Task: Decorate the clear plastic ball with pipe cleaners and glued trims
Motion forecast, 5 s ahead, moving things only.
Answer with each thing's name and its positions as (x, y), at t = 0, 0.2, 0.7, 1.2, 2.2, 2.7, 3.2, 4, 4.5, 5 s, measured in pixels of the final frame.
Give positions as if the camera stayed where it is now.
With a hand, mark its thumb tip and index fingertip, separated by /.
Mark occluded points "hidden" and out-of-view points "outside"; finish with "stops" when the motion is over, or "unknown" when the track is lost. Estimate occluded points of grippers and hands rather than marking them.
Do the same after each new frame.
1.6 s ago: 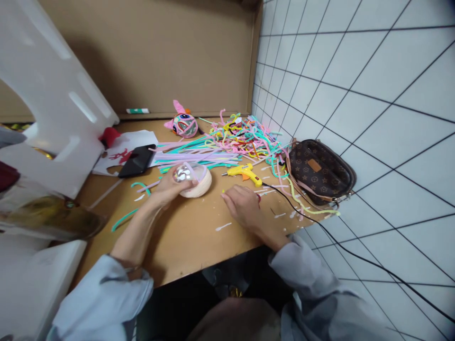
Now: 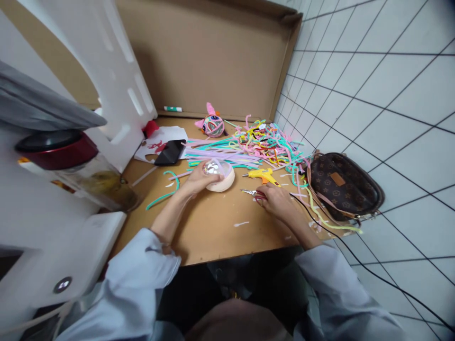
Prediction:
red-handled scissors: (256, 195) (255, 195) (266, 189) stops
right hand: (260, 198)/(258, 197) (260, 196)/(259, 197) (239, 169)/(237, 175) (227, 178)/(232, 185) (224, 177)/(231, 184) (225, 177)/(231, 185) (225, 178)/(231, 185) (226, 178)/(231, 185) (226, 178)/(231, 185) (230, 183)/(235, 181)

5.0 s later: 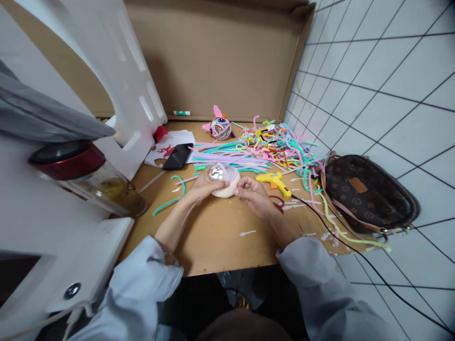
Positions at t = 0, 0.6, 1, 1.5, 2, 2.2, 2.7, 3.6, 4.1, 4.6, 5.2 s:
red-handled scissors: (274, 203) (274, 203) (274, 203) (274, 203) (274, 203) (274, 203) (274, 203) (265, 205) (260, 216) (246, 203) (243, 200)
right hand: (234, 191)/(240, 187) (245, 181)/(248, 178) (250, 176)/(247, 181) (246, 183)/(240, 180) (252, 182)/(241, 179) (255, 186)/(241, 181) (243, 187)/(233, 184) (271, 205)/(266, 203) (264, 221)/(256, 203) (250, 208)/(244, 197) (246, 203)/(241, 193)

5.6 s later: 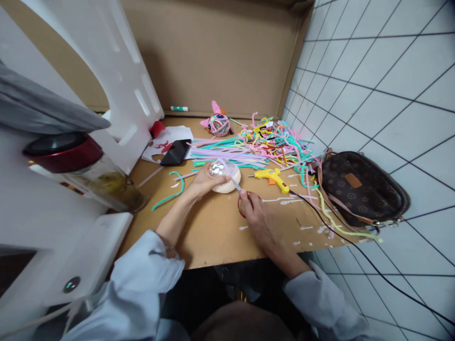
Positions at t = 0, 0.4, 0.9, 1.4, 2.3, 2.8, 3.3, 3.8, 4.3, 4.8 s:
red-handled scissors: (240, 192) (247, 201) (265, 194) (276, 203) stops
right hand: (247, 204)/(240, 192) (254, 212)/(251, 203) (266, 198)/(265, 202) (241, 178)/(230, 174) (241, 183)/(228, 175) (238, 184)/(225, 173) (236, 187)/(224, 177) (233, 191)/(225, 179) (232, 194)/(226, 182) (236, 193)/(227, 180)

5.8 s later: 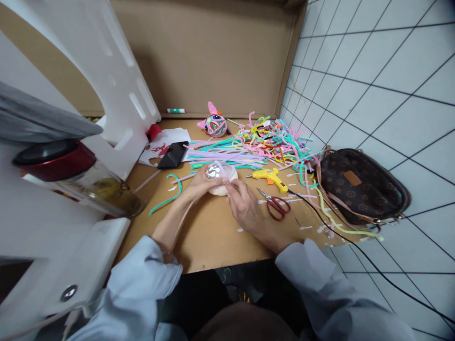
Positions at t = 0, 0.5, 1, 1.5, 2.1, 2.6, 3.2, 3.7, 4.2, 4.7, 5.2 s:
clear plastic ball with lilac trim: (221, 178) (220, 180) (218, 184) (218, 184) (219, 185) (225, 191) (231, 191) (230, 190) (230, 192) (228, 184) (225, 178)
left hand: (229, 181)/(222, 168) (224, 186)/(221, 167) (218, 195)/(219, 171) (218, 196)/(220, 170) (219, 201)/(222, 170) (224, 207)/(231, 171) (227, 209)/(235, 161) (231, 210)/(225, 159) (228, 210)/(221, 174) (222, 198)/(220, 173) (210, 181)/(212, 165)
right hand: (231, 194)/(221, 183) (236, 190)/(228, 189) (238, 187)/(229, 178) (237, 187)/(227, 186) (244, 187)/(233, 182) (244, 182)/(245, 168) (231, 199)/(233, 163) (234, 196)/(237, 165) (241, 184)/(242, 165) (246, 178)/(245, 170) (249, 174)/(246, 170)

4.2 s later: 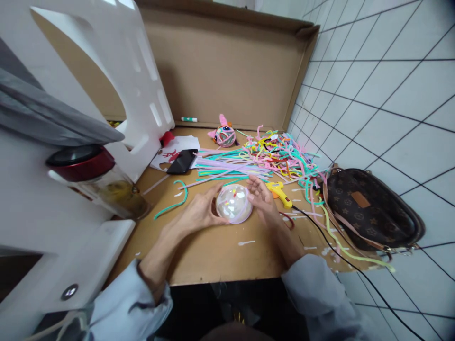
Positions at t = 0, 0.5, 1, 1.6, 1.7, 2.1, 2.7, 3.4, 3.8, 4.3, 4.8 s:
clear plastic ball with lilac trim: (234, 203) (233, 195) (230, 188) (230, 189) (230, 189) (231, 191) (234, 181) (237, 175) stops
red-handled scissors: (286, 219) (286, 219) (286, 219) (286, 219) (286, 219) (286, 219) (286, 219) (286, 219) (286, 219) (278, 225) (269, 219)
left hand: (231, 222)/(226, 185) (226, 209)/(226, 184) (216, 191)/(219, 174) (219, 190)/(222, 173) (219, 190)/(222, 173) (219, 193)/(224, 178) (223, 183)/(225, 169) (225, 177)/(227, 164) (225, 172)/(225, 163) (211, 168)/(214, 171) (210, 178)/(213, 172)
right hand: (246, 197)/(248, 178) (251, 191)/(250, 182) (254, 188)/(251, 182) (248, 192)/(249, 190) (247, 192)/(249, 191) (247, 192)/(248, 191) (250, 178)/(250, 178) (257, 170)/(255, 166) (279, 195)/(275, 191) (281, 224)/(275, 218) (273, 221)/(267, 218)

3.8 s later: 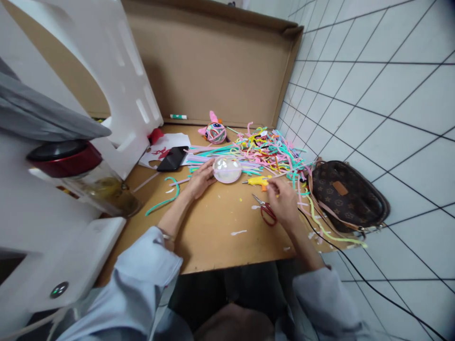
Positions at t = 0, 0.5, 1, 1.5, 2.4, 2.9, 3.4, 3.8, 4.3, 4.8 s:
red-handled scissors: (265, 210) (265, 212) (258, 209) stops
yellow hot glue gun: (259, 182) (259, 182) (259, 182) (263, 182) (278, 180) stops
left hand: (215, 167)/(216, 159) (202, 164)/(205, 166) (202, 174)/(204, 167) (205, 174)/(207, 169) (215, 164)/(216, 168) (217, 170)/(219, 163) (216, 171)/(217, 163) (212, 166)/(213, 164) (208, 165)/(211, 165) (190, 171)/(190, 161)
right hand: (268, 186)/(264, 183) (271, 213)/(265, 209) (263, 211)/(258, 209) (272, 194)/(273, 192) (238, 162)/(239, 173) (237, 173)/(237, 166) (237, 173)/(236, 165) (243, 168)/(247, 171) (243, 166)/(243, 173) (242, 168)/(243, 172)

